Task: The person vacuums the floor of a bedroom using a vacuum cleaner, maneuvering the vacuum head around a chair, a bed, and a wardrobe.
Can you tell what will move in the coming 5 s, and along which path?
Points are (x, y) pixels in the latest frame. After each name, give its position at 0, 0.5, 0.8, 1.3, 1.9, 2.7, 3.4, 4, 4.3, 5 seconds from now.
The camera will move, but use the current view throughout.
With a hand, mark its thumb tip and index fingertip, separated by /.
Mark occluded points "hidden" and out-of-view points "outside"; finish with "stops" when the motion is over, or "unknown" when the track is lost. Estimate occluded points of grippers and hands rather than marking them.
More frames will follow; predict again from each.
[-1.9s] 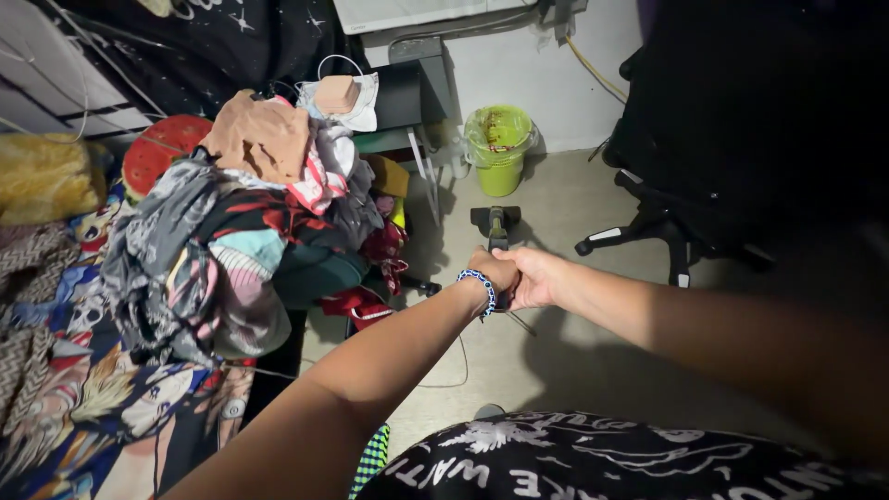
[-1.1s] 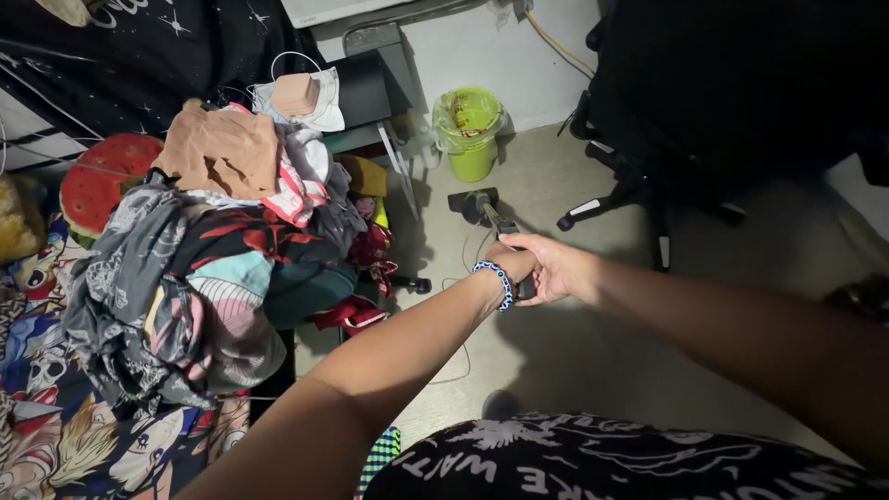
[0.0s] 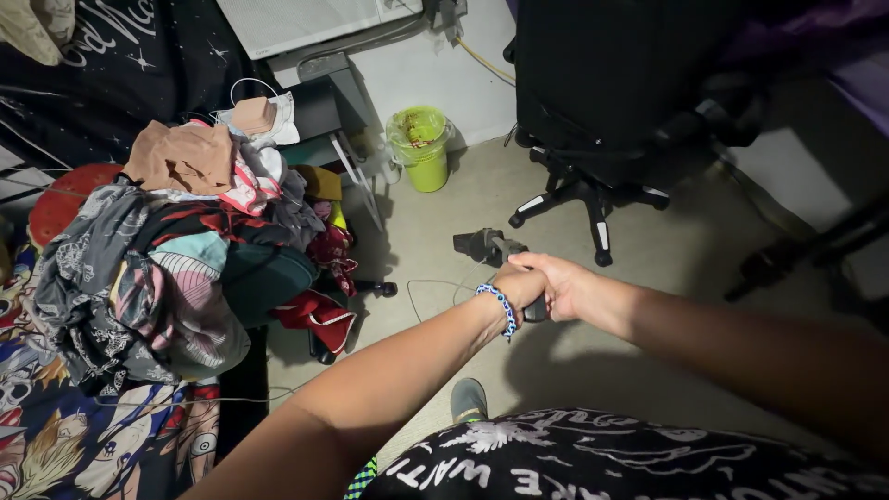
black stick vacuum cleaner: (503, 250) (476, 207) (464, 183) (470, 173) (467, 138) (487, 191) (523, 261) (497, 259) (460, 234) (433, 208)
left hand: (549, 290)/(547, 290) (502, 247)/(500, 244) (485, 223)/(484, 218) (458, 200)/(458, 193) (409, 234)/(412, 221) (449, 248)/(459, 235) (532, 306)/(544, 278) (512, 310)/(540, 273) (476, 295)/(491, 246) (435, 279)/(449, 236)
right hand: (511, 257)/(509, 281) (473, 217)/(469, 238) (461, 196)/(460, 214) (472, 184)/(467, 199) (475, 139)/(476, 148) (495, 236)/(500, 236) (560, 315)/(568, 312) (535, 318)/(540, 313) (491, 284)/(494, 281) (460, 252)/(460, 250)

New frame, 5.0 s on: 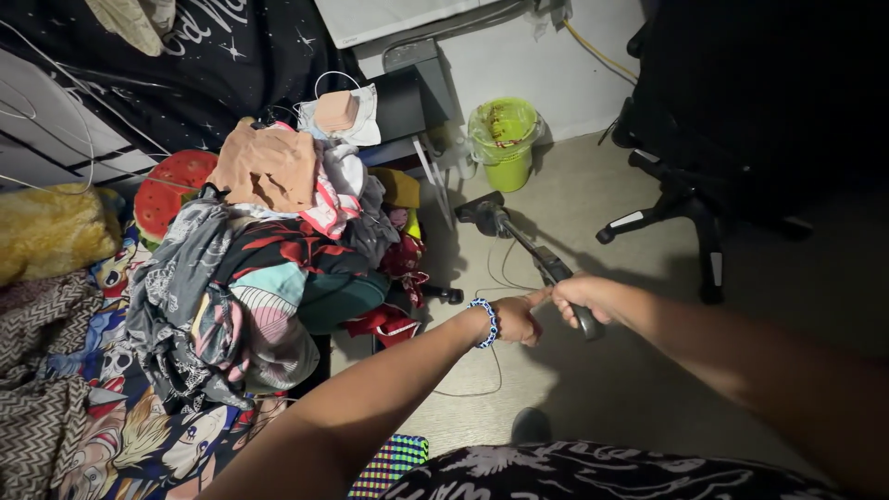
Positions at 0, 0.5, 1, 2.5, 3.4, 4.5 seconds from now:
black stick vacuum cleaner: (528, 246) (541, 268) (575, 337) (503, 299) (545, 312) (694, 358)
left hand: (530, 344)/(547, 287) (549, 363)/(562, 314) (621, 406)/(663, 378) (535, 357)/(567, 334) (596, 365)/(607, 318) (725, 459)/(768, 396)
right hand: (556, 302)/(556, 301) (581, 331)/(586, 331) (649, 429)/(658, 430) (556, 376)/(555, 371) (594, 364)/(598, 364) (734, 441)/(732, 441)

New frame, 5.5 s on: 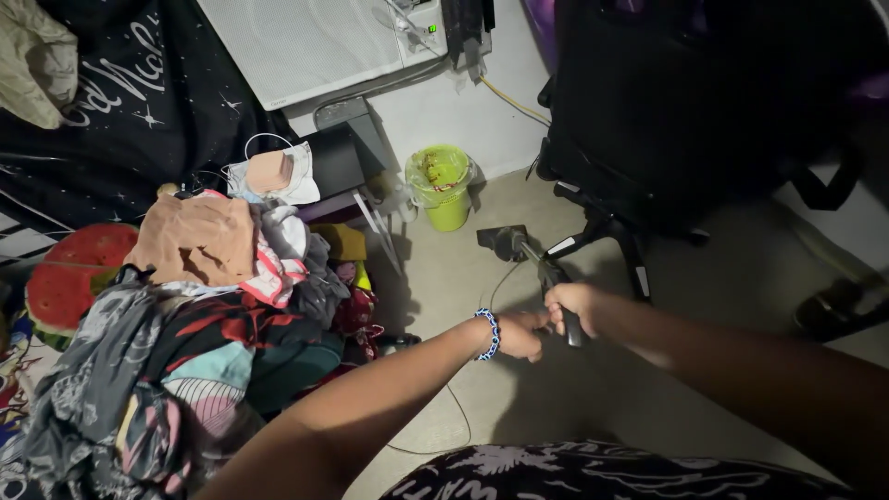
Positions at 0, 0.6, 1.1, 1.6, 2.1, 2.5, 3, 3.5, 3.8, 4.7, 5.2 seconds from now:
black stick vacuum cleaner: (542, 264) (543, 185) (536, 172) (500, 242) (394, 350) (373, 388) (438, 403) (506, 383) (468, 398) (356, 418) (496, 406)
left hand: (534, 358)/(552, 322) (541, 263)/(550, 231) (525, 257)/(532, 230) (503, 305)/(494, 280) (393, 382)/(393, 380) (342, 459)/(348, 431) (397, 474)/(432, 425) (487, 440)/(502, 403) (440, 463)/(453, 423) (297, 485)/(331, 440) (439, 445)/(465, 426)
right hand: (547, 301)/(554, 300) (553, 214)/(560, 209) (541, 198)/(548, 196) (490, 255)/(486, 268) (390, 326)/(410, 369) (399, 400)/(383, 365) (461, 420)/(454, 386) (521, 392)/(521, 371) (479, 407)/(477, 381) (374, 438)/(379, 394) (502, 425)/(511, 398)

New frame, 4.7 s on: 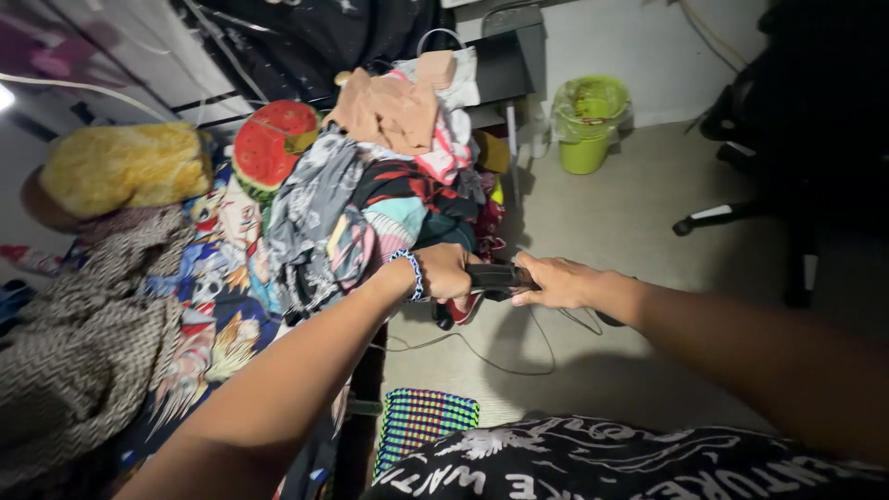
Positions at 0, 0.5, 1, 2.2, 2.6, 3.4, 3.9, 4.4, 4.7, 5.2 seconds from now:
black stick vacuum cleaner: (508, 279) (645, 307) (820, 351) (619, 349) (542, 326) (591, 346) (583, 351) (585, 348) (575, 339) (616, 366)
left hand: (462, 309)/(489, 287) (590, 316)/(613, 311) (768, 364)/(774, 358) (569, 366)/(576, 347) (476, 321)/(508, 285) (601, 283)/(512, 257) (579, 297)/(526, 280) (568, 283)/(535, 274) (558, 268)/(526, 262) (556, 348)/(502, 288)
right hand: (516, 304)/(523, 272) (639, 330)/(653, 310) (802, 374)/(811, 359) (629, 374)/(619, 357) (519, 340)/(539, 335) (549, 318)/(544, 302) (529, 313)/(520, 304) (535, 332)/(518, 322) (515, 307)/(510, 312) (534, 301)/(522, 304)

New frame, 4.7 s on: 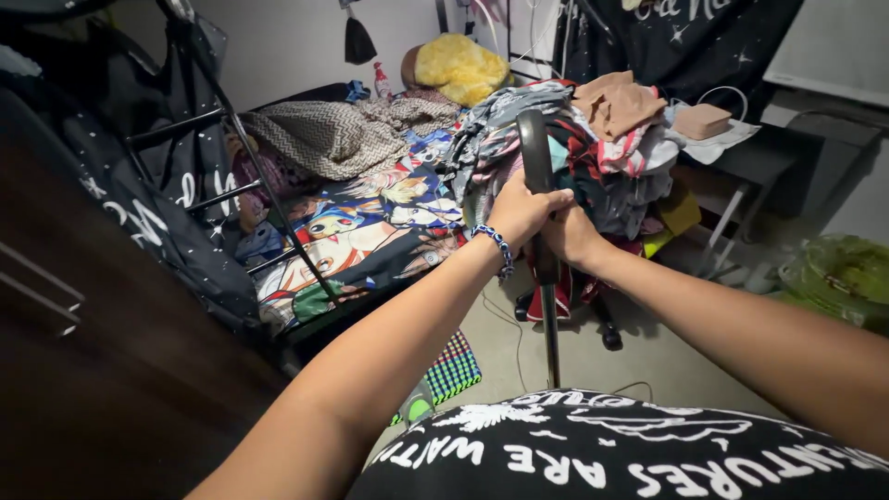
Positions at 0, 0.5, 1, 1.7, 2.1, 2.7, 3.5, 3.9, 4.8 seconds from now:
black stick vacuum cleaner: (546, 271) (535, 257) (537, 218) (467, 382) (407, 398) (333, 409) (385, 373) (369, 374) (375, 348)
left hand: (570, 197)/(559, 183) (513, 207)/(525, 167) (539, 264)/(521, 220) (453, 395)/(473, 368) (401, 401)/(412, 384) (359, 409)/(390, 430) (444, 371)/(451, 387) (422, 357)/(430, 388) (429, 348)/(440, 373)
right hand: (534, 219)/(530, 226) (511, 129)/(516, 156) (566, 88)/(575, 89) (561, 367)/(556, 350) (431, 431)/(433, 407) (352, 454)/(361, 438) (439, 384)/(442, 392) (420, 381)/(425, 389) (424, 377)/(421, 382)

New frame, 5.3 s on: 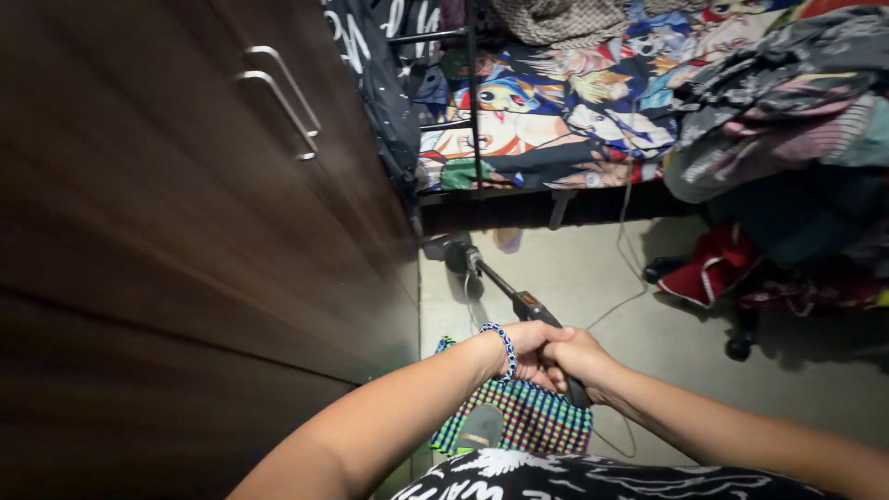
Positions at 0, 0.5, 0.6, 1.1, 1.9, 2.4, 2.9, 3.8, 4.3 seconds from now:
black stick vacuum cleaner: (510, 293) (503, 277) (508, 270) (510, 286) (512, 276) (589, 320) (647, 347) (614, 347) (575, 277)
left hand: (571, 331)/(569, 363) (554, 313)/(549, 343) (553, 301)/(548, 329) (567, 314)/(571, 337) (575, 298)/(581, 323) (670, 358)/(671, 388) (722, 397)/(723, 423) (660, 385)/(661, 426) (609, 298)/(609, 328)
right hand: (544, 355)/(542, 358) (530, 333)/(527, 333) (532, 320)/(528, 323) (541, 342)/(540, 345) (556, 325)/(556, 327) (643, 384)/(641, 388) (702, 423)/(701, 421) (643, 416)/(639, 423) (593, 321)/(589, 331)

